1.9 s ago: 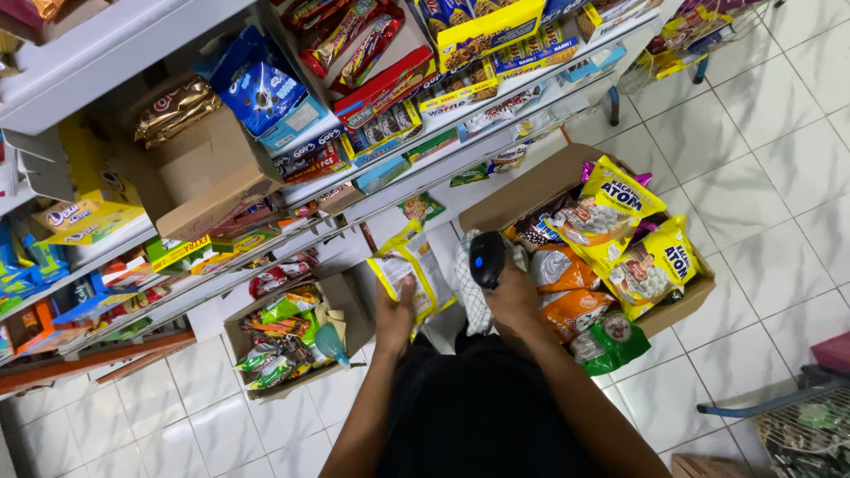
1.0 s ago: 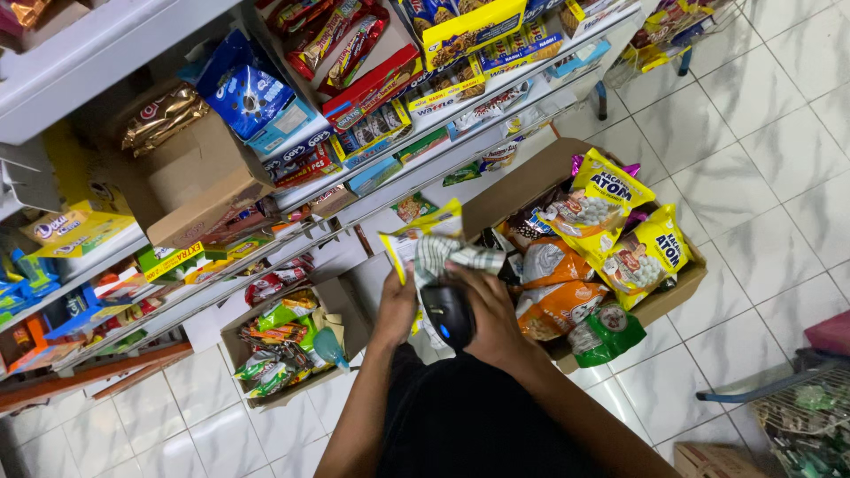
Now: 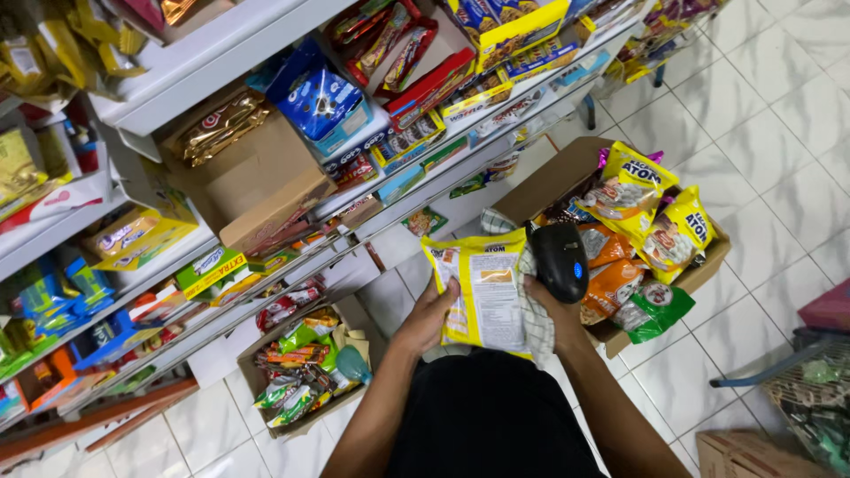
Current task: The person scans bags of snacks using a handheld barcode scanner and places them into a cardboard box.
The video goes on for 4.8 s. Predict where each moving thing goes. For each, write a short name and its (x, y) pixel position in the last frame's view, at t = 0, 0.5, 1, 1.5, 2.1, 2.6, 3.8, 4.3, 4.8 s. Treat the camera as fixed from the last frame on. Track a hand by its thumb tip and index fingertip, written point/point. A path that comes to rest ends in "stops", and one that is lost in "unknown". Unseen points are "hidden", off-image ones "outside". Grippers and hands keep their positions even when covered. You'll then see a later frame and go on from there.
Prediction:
black handheld barcode scanner: (560, 262) (559, 290) (541, 304) (555, 243) (507, 272) (474, 255) (451, 274) (448, 291) (404, 318)
white and green checkered cloth: (534, 312) (519, 330) (513, 292) (530, 261) (537, 248) stops
yellow Kacang Atom snack bag: (481, 292) (491, 292) (471, 271) (470, 271) (455, 297) (420, 306) (381, 288) (386, 294) (364, 297)
left hand: (451, 278)/(453, 256) (494, 285)/(495, 258) (474, 265)/(488, 263) (456, 268)/(477, 273) (431, 288)/(427, 278) (416, 321)/(392, 288) (358, 331)/(364, 321) (378, 312)/(381, 315) (355, 321)/(356, 331)
right hand: (527, 286)/(531, 266) (525, 306)/(536, 280) (513, 313)/(532, 281) (536, 262)/(545, 253) (484, 304)/(485, 286) (448, 294)/(457, 273) (423, 304)/(433, 288) (416, 319)/(424, 303) (389, 342)/(398, 313)

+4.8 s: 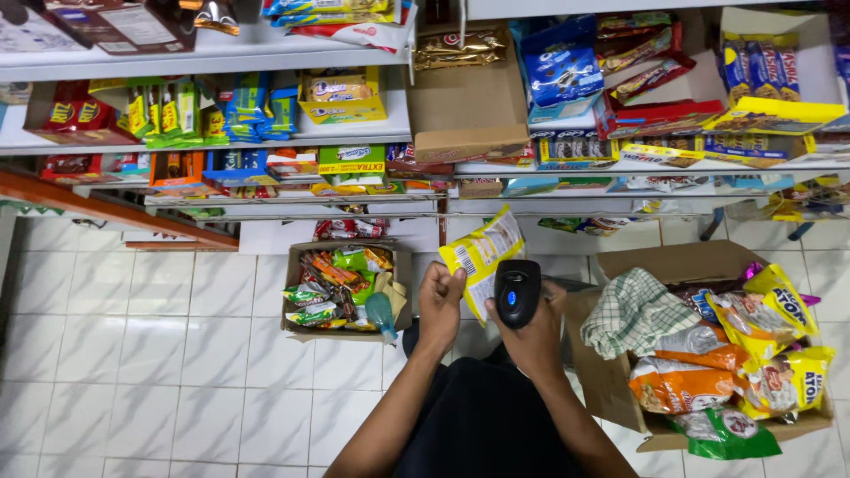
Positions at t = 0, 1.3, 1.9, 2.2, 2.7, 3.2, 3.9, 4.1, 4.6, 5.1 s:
black handheld barcode scanner: (517, 292) (495, 256) (612, 204) outside hidden hidden hidden hidden hidden outside
yellow Kacang Atom snack bag: (483, 255) (447, 260) (497, 171) outside hidden hidden hidden hidden hidden outside
left hand: (463, 270)/(458, 279) (429, 306)/(430, 299) (425, 224)/(415, 136) outside unknown
right hand: (490, 305)/(514, 285) (471, 269)/(472, 259) (531, 241)/(584, 170) (612, 5)/outside unknown

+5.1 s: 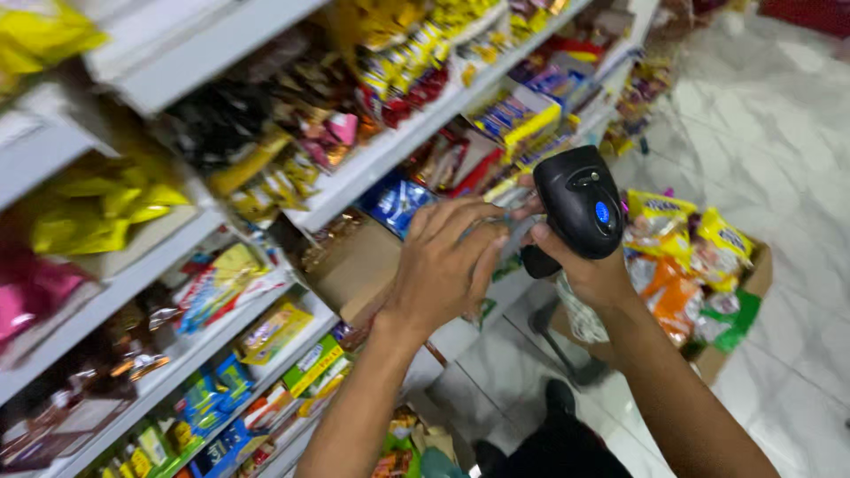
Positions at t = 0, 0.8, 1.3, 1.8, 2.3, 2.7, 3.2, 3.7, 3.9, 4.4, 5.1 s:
black handheld barcode scanner: (580, 202) (683, 295) (687, 291) (700, 272) (644, 271) (612, 301) (595, 314) (562, 300) (595, 284) (529, 315) (520, 302)
white and green checkered cloth: (582, 312) (582, 312) (582, 312) (582, 312) (582, 312) (582, 312) (582, 312) (578, 284) (564, 301) (530, 278) (491, 320)
yellow Kacang Atom snack bag: (657, 223) (657, 223) (652, 223) (650, 222) (585, 289) (554, 301) (539, 324) (515, 322) (508, 319) (508, 332) (462, 361)
left hand: (500, 244)/(501, 233) (616, 273)/(629, 244) (626, 257)/(632, 244) (601, 234)/(603, 232) (553, 308)/(557, 300) (556, 332)/(539, 309) (522, 325)/(529, 325) (499, 326)/(503, 321) (498, 322)/(497, 316) (505, 331)/(496, 311) (442, 369)/(440, 348)
right hand: (534, 231)/(541, 188) (655, 307)/(656, 294) (664, 303)/(660, 292) (672, 276)/(670, 273) (610, 297)/(620, 288) (589, 327)/(585, 306) (578, 338)/(580, 319) (571, 315)/(572, 293) (582, 310)/(582, 293) (527, 329)/(519, 291) (510, 333)/(498, 317)

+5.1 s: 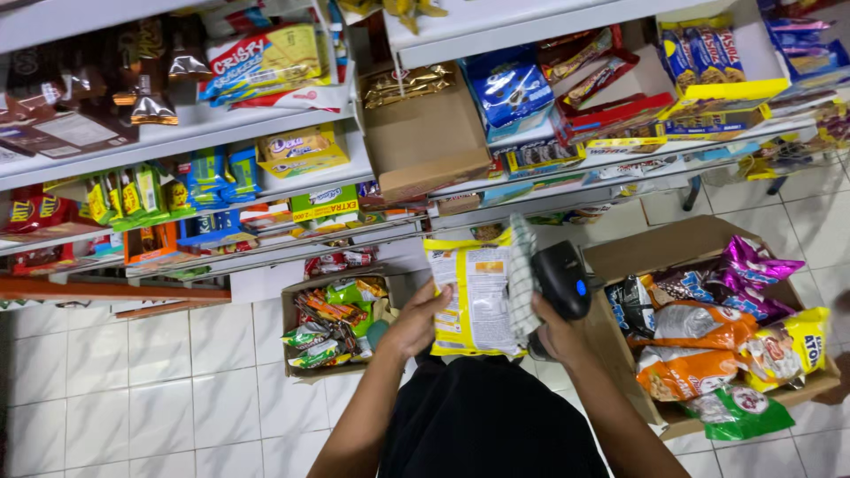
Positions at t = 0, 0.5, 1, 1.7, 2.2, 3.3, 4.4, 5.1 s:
black handheld barcode scanner: (562, 279) (540, 314) (525, 320) (608, 307) (623, 304) (696, 285) (639, 340) (676, 309)
white and green checkered cloth: (522, 276) (482, 321) (564, 250) (665, 265) (679, 285) (725, 299) stops
yellow Kacang Atom snack bag: (473, 295) (462, 254) (487, 240) (529, 252) (575, 257) (607, 240) (623, 236) (618, 256)
left hand: (451, 290)/(460, 269) (445, 260)/(449, 242) (503, 272)/(506, 271) (522, 259)/(520, 252) (565, 261)/(558, 245) (610, 299)/(613, 262) (621, 302)/(630, 260) (609, 308)/(630, 276)
right hand: (533, 300)/(530, 278) (508, 328)/(521, 299) (519, 311)/(533, 282) (593, 328)/(621, 299) (608, 320)/(617, 315) (664, 296)/(666, 295) (619, 358)/(615, 362) (642, 318)/(650, 311)

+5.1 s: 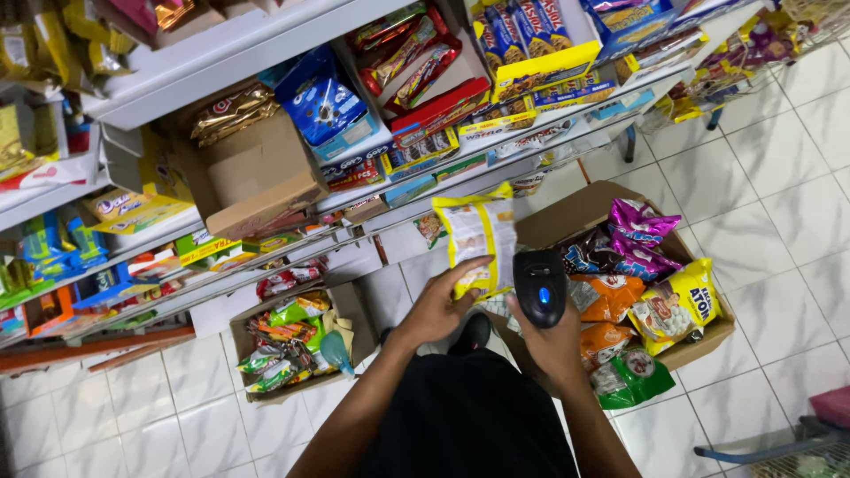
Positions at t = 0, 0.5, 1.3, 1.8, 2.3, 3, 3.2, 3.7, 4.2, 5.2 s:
black handheld barcode scanner: (541, 285) (542, 259) (458, 63) hidden hidden hidden hidden hidden hidden (577, 332)
white and green checkered cloth: (499, 305) hidden hidden hidden hidden hidden hidden hidden hidden (519, 286)
yellow Kacang Atom snack bag: (477, 242) (483, 256) (260, 152) hidden hidden hidden hidden hidden hidden hidden
left hand: (478, 296)/(491, 261) (460, 293)/(441, 248) (242, 218)/(203, 153) unknown
right hand: (507, 301)/(518, 292) (510, 285)/(514, 265) (364, 131)/(391, 67) unknown

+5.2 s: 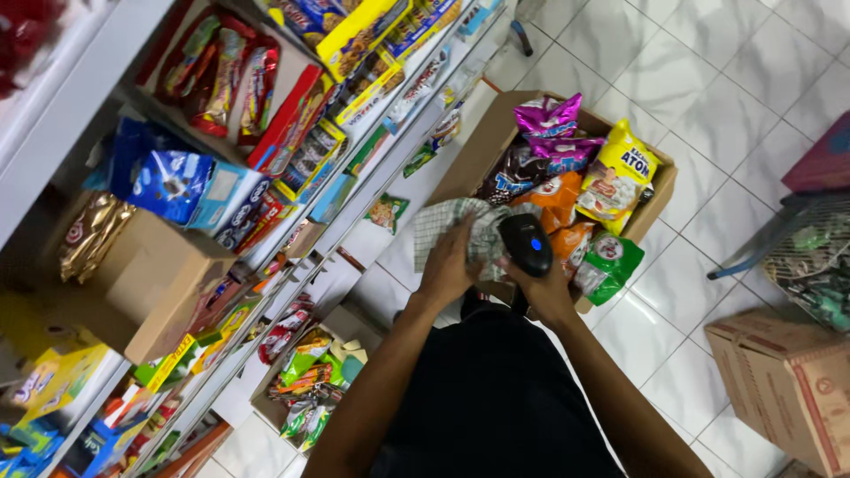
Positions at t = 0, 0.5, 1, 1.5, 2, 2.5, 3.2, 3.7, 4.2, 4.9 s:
black handheld barcode scanner: (526, 244) (572, 273) (620, 261) (644, 255) (543, 208) (417, 271) (456, 243) (407, 277) (389, 307) (457, 222)
white and green checkered cloth: (458, 231) (460, 230) (467, 229) (467, 229) (467, 229) (467, 229) (439, 227) (377, 281) (353, 284) (421, 269)
yellow Kacang Atom snack bag: (618, 177) (618, 177) (611, 175) (624, 156) (474, 224) (350, 277) (384, 280) (354, 271) (313, 304) (357, 289)
left hand: (482, 261)/(472, 215) (543, 247)/(537, 216) (591, 210)/(587, 177) (616, 175)/(627, 140) (447, 271)/(458, 244) (375, 283)/(367, 267) (386, 286)/(382, 269) (376, 294)/(350, 272) (320, 320)/(303, 297) (335, 307)/(348, 284)
right hand: (503, 265)/(509, 253) (539, 279)/(545, 271) (589, 260)/(592, 251) (613, 252)/(616, 244) (522, 238)/(517, 216) (399, 301)/(392, 280) (461, 263)/(470, 230) (402, 304)/(405, 285) (386, 323)/(385, 297) (435, 261)/(434, 235)

